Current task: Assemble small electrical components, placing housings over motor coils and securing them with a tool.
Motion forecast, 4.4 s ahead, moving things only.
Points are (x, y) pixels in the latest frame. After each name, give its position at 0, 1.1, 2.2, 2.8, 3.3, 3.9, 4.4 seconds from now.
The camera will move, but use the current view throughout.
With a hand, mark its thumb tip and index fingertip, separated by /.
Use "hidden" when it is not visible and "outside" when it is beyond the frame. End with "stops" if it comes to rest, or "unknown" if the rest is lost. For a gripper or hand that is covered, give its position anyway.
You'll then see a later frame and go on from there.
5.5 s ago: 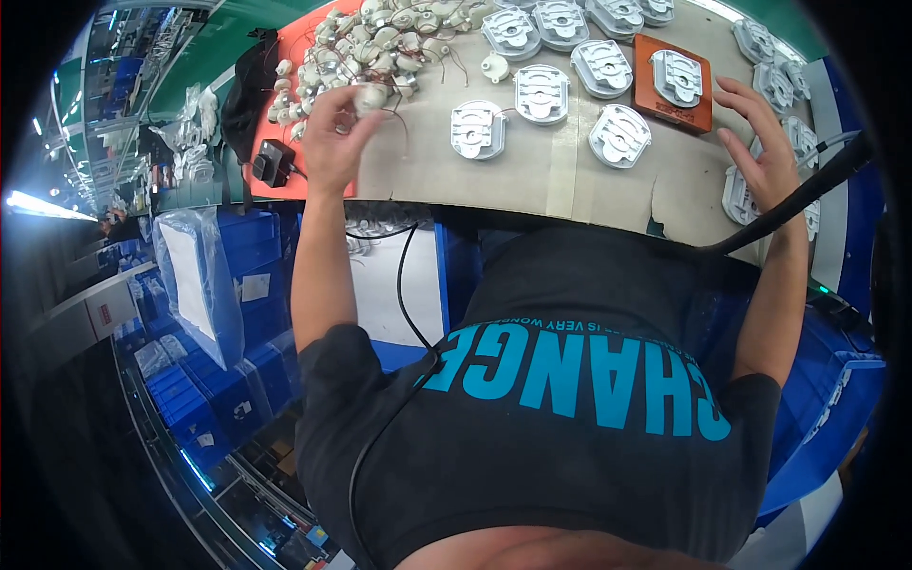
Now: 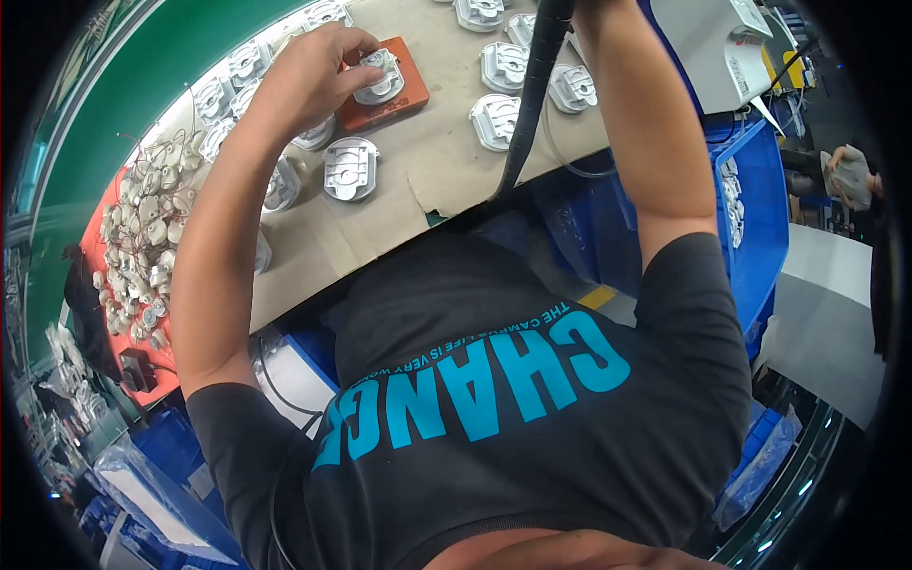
white plastic housing: (379, 80) (220, 429) (249, 389) hidden hidden hidden hidden
white plastic housing: hidden hidden (429, 47) (383, 70) (379, 78) stops
small wired motor: (375, 64) (217, 444) hidden hidden hidden hidden hidden
small wired motor: hidden (240, 185) (240, 185) (240, 185) (230, 178) (169, 156) (343, 34)
left hand: (373, 69)/(368, 46) (219, 445)/(214, 450) (260, 378)/(271, 378) (186, 431)/(190, 437) (238, 179)/(214, 178) (157, 153)/(163, 147) (293, 25)/(324, 28)

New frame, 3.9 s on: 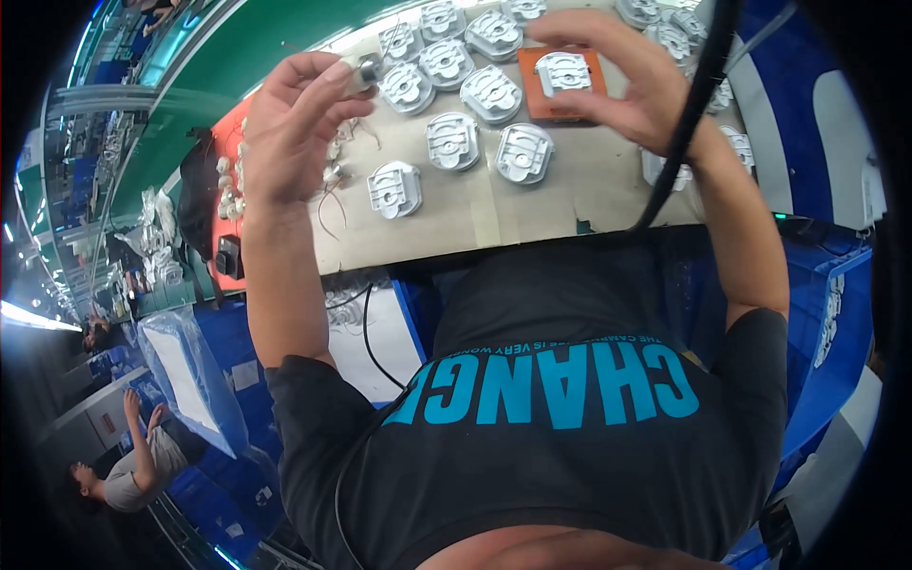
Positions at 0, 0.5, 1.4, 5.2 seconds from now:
small wired motor: (359, 74) (548, 26) (575, 63) (574, 67)
left hand: (346, 67)/(349, 63) (503, 1)/(528, 14) (526, 36)/(512, 24) (532, 63)/(528, 51)
right hand: (564, 89)/(536, 31) (573, 43)/(565, 6) (581, 67)/(589, 57) unknown

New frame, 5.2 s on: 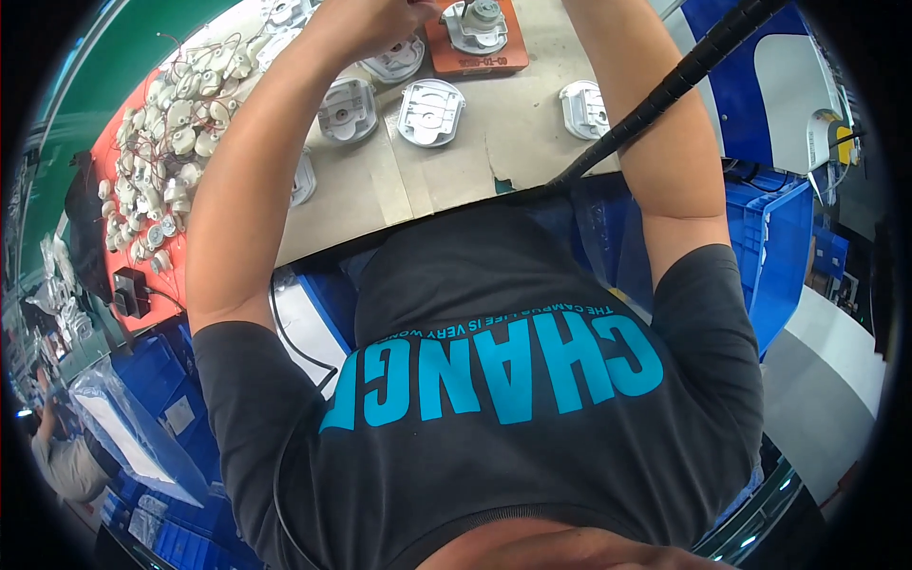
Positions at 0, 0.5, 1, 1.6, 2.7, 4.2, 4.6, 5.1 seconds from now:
white plastic housing: (475, 30) (475, 30) (473, 33) (225, 82) (299, 301) hidden hidden hidden
white plastic housing: hidden hidden hidden hidden (532, 14) (473, 36) stops
small wired motor: (484, 13) (484, 13) (474, 17) (180, 98) (289, 311) hidden hidden hidden
left hand: (434, 13)/(429, 1) (435, 13)/outside (471, 24)/outside (137, 116)/(134, 83) (294, 304)/(287, 313) (225, 60)/(222, 47) (230, 82)/(227, 55) (173, 74)/(161, 56)

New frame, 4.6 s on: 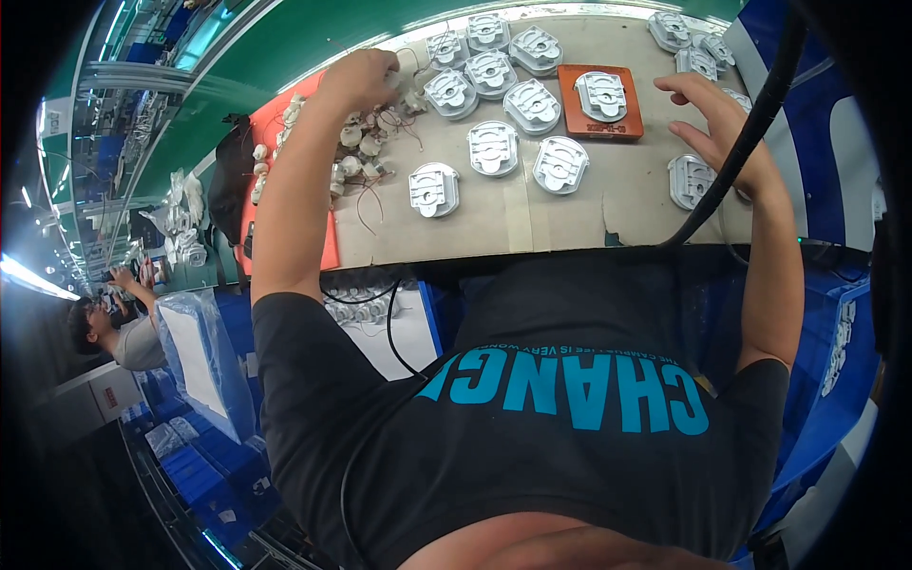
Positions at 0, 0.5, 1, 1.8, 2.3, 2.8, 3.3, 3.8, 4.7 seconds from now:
small wired motor: hidden (330, 62) hidden hidden (229, 124) (289, 105) (213, 166) (320, 74) (617, 68)
left hand: (391, 93)/(389, 69) (342, 71)/(331, 53) (352, 111)/(341, 95) (315, 136)/(298, 131) (241, 123)/(228, 119) (294, 103)/(274, 85) (224, 165)/(206, 159) (285, 84)/(302, 57) (516, 22)/(522, 34)
right hand: (678, 122)/(662, 80) (649, 93)/(640, 56) (664, 108)/(649, 73) (669, 104)/(653, 72) (672, 99)/(654, 65) (646, 86)/(627, 54) (668, 84)/(651, 56) (640, 67)/(621, 31) (626, 67)/(624, 49)

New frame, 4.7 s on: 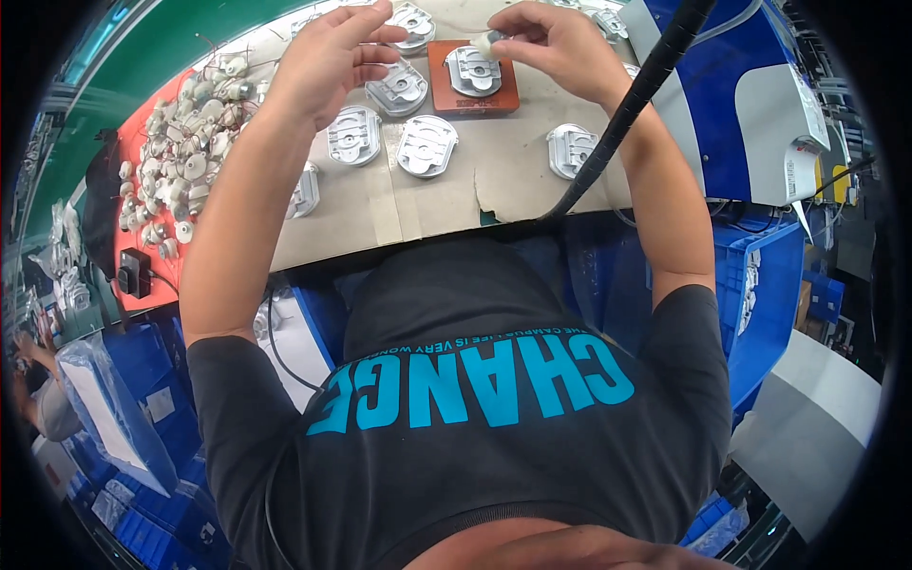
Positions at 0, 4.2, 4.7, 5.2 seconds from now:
left hand: (381, 3)/(387, 15) (468, 75)/(455, 53) (470, 72)/(462, 41) (482, 61)/(479, 39)

